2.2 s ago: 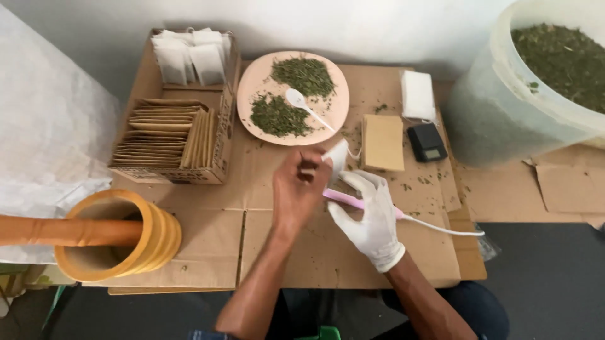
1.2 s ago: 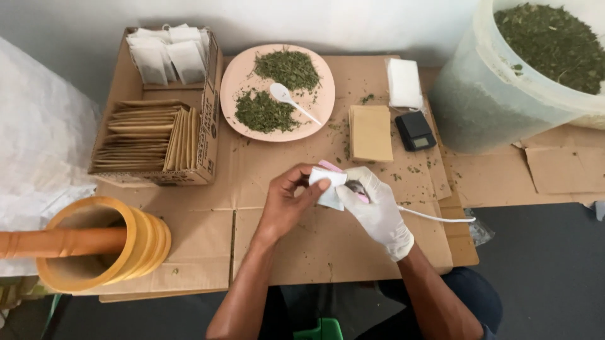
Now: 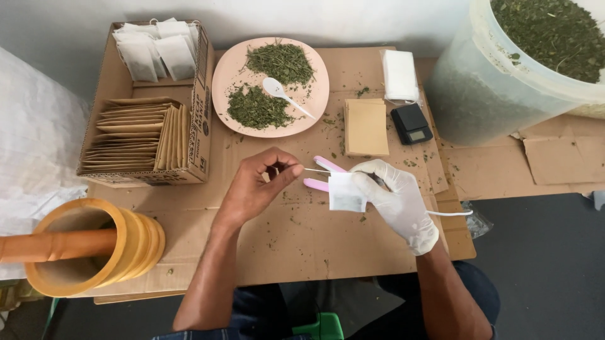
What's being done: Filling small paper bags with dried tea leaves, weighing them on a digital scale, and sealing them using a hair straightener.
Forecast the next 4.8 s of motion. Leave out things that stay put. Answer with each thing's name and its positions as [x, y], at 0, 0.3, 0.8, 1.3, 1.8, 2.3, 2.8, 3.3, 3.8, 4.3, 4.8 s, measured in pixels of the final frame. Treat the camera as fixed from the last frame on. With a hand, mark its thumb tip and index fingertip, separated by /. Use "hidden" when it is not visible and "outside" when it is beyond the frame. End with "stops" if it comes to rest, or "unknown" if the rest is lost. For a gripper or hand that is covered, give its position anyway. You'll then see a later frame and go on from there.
white tea bag with string: [347, 192] [348, 190] [345, 187] [338, 193] [337, 190] [312, 173] [309, 179] [318, 188] [333, 204] stops
pink hair straightener: [340, 182] [340, 182] [340, 182] [340, 182] [340, 182] [352, 186] [365, 179] [363, 190] [357, 194] stops
left hand: [301, 170]/[300, 170] [276, 163]/[276, 170] [332, 207]/[334, 177] [332, 191]/[329, 162] [328, 189]/[320, 154] [302, 172]/[300, 136] [303, 179]/[295, 139] [312, 190]/[314, 153] [323, 204]/[335, 170] [323, 201]/[334, 167] [323, 200]/[331, 165]
right hand: [356, 178]/[351, 177] [356, 178]/[352, 174] [355, 185]/[355, 177] [349, 189]/[348, 181] [352, 186]/[352, 182] [349, 202]/[357, 173] [365, 198]/[376, 169] [363, 213]/[369, 179] [352, 216]/[357, 187] [351, 212]/[355, 188] [350, 211]/[354, 188]

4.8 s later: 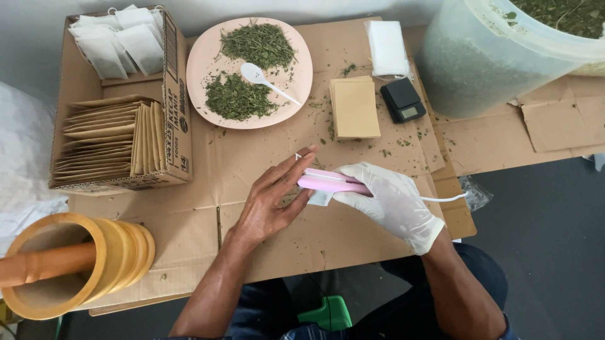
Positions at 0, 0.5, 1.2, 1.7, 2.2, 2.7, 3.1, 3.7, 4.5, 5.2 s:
right hand: [340, 199]/[343, 174] [340, 198]/[342, 172] [340, 198]/[341, 174] [339, 198]/[342, 174] [338, 197]/[341, 174] [338, 196]/[340, 173] [338, 196]/[341, 172] [338, 196]/[340, 172] [334, 197]/[338, 174] [334, 202]/[334, 182]

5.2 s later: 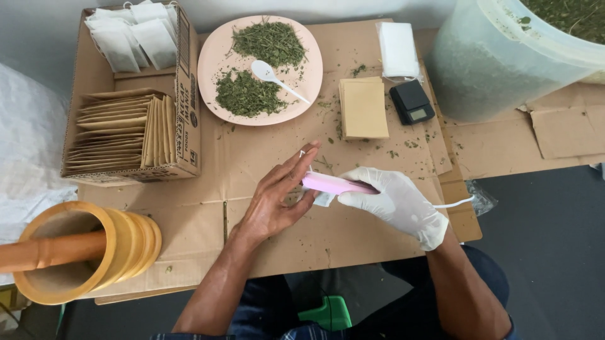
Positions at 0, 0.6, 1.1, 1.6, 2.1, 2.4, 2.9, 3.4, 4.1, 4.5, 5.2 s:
white tea bag with string: [324, 197] [325, 198] [324, 195] [321, 191] [321, 191] [321, 190] [321, 191] [312, 181] [288, 165] [289, 163] [290, 99]
pink hair straightener: [346, 186] [346, 188] [346, 181] [343, 177] [343, 177] [343, 177] [343, 177] [349, 171] stops
left hand: [317, 192]/[317, 148] [316, 193]/[317, 151] [316, 190]/[313, 148] [314, 187]/[307, 143] [316, 186]/[307, 142] [315, 186]/[308, 142] [315, 185]/[307, 142] [308, 180]/[297, 136] [283, 168]/[258, 124] [284, 165]/[259, 121] [284, 103]/[262, 48]
right hand: [341, 200]/[341, 181] [343, 202]/[342, 184] [339, 200]/[344, 174] [339, 192]/[343, 166] [342, 190]/[344, 167] [342, 189]/[344, 167] [342, 189]/[344, 168] [347, 187]/[350, 158] [341, 193]/[340, 159] [338, 192]/[340, 159] [375, 133]/[373, 119]

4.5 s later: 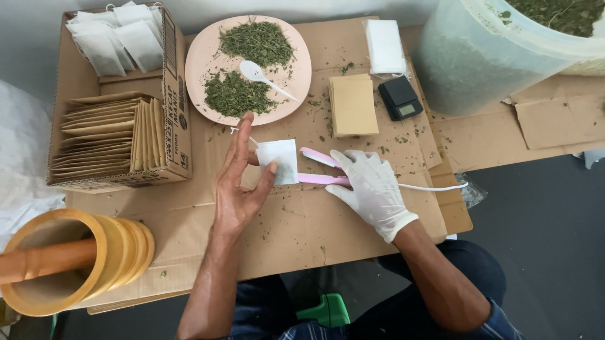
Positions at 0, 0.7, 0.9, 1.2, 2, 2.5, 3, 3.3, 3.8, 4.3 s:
white tea bag with string: [279, 161] [278, 98] [280, 109] [277, 109] [257, 106] [307, 143] [314, 145] [322, 142] [352, 131] [326, 166]
brown paper envelope: [354, 105] [351, 102] [351, 98] [353, 97] [330, 93] [294, 153] [296, 156] [301, 151] [298, 149] [306, 145]
left hand: [274, 164]/[247, 121] [272, 103]/[247, 48] [274, 110]/[247, 62] [271, 105]/[245, 60] [254, 109]/[219, 58] [304, 144]/[291, 83] [308, 146]/[307, 93] [311, 147]/[308, 93] [290, 141]/[249, 71] [306, 153]/[293, 99]
right hand: [330, 189]/[331, 156] [364, 129]/[361, 115] [365, 123]/[365, 118] [365, 128]/[366, 121] [379, 100]/[357, 82] [337, 134]/[326, 124] [323, 142]/[322, 125] [330, 137]/[331, 127] [352, 119]/[346, 106] [319, 156]/[323, 143]

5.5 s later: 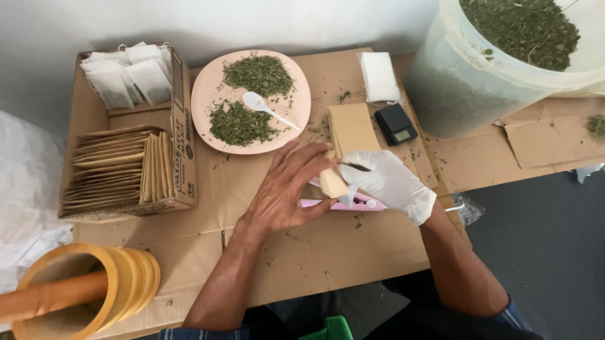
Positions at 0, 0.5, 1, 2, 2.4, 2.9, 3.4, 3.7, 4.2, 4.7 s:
white tea bag with string: [348, 195] [346, 188] [344, 187] [342, 164] [341, 153] [327, 155] [313, 154] [316, 154] [319, 160] [313, 169]
brown paper envelope: [332, 178] [323, 173] [318, 178] [321, 185] [300, 180] [305, 181] [302, 180] [302, 176] stops
left hand: [336, 201]/[337, 159] [324, 201]/[329, 136] [328, 210]/[324, 142] [335, 207]/[330, 159] [317, 199]/[298, 156] [325, 205]/[298, 158] [330, 196]/[296, 149] [327, 189]/[291, 147] [326, 185]/[293, 149] [324, 180]/[292, 149]
right hand: [341, 172]/[338, 172] [335, 172]/[335, 161] [329, 184]/[335, 173] [332, 199]/[317, 183] [348, 155]/[341, 138] [333, 157]/[324, 142] [311, 158]/[308, 145] [317, 165]/[328, 101] [311, 177]/[316, 153] [309, 179]/[313, 167]

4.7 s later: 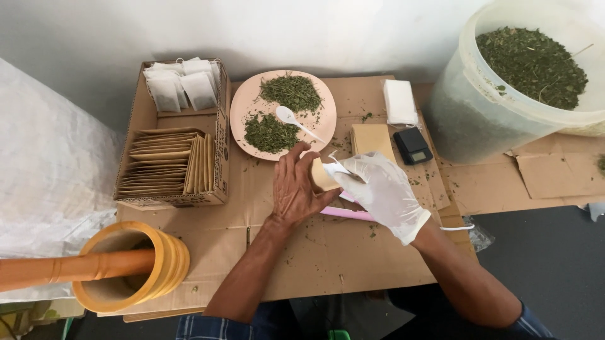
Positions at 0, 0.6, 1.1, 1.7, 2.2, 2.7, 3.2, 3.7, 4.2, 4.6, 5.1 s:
brown paper envelope: [322, 176] [320, 175] [316, 174] [316, 175] [319, 178] [320, 178] [329, 163] [335, 173] [332, 171] [318, 160] [316, 162]
left hand: [343, 183]/[317, 153] [338, 181]/[315, 153] [333, 180]/[314, 156] [330, 182]/[314, 158] [329, 184]/[315, 165] [328, 179]/[314, 167] [309, 172]/[309, 149] [306, 175]/[309, 163] [313, 181]/[312, 169] [301, 167]/[299, 158] [299, 169]/[297, 159]
right hand: [331, 179]/[335, 170] [329, 179]/[330, 167] [322, 187]/[319, 174] [320, 190]/[321, 180] [309, 195]/[315, 192] [306, 197]/[305, 180] [340, 177]/[332, 172] [346, 190]/[332, 181] [347, 189]/[334, 178] [367, 167]/[358, 160] [350, 168]/[344, 145]

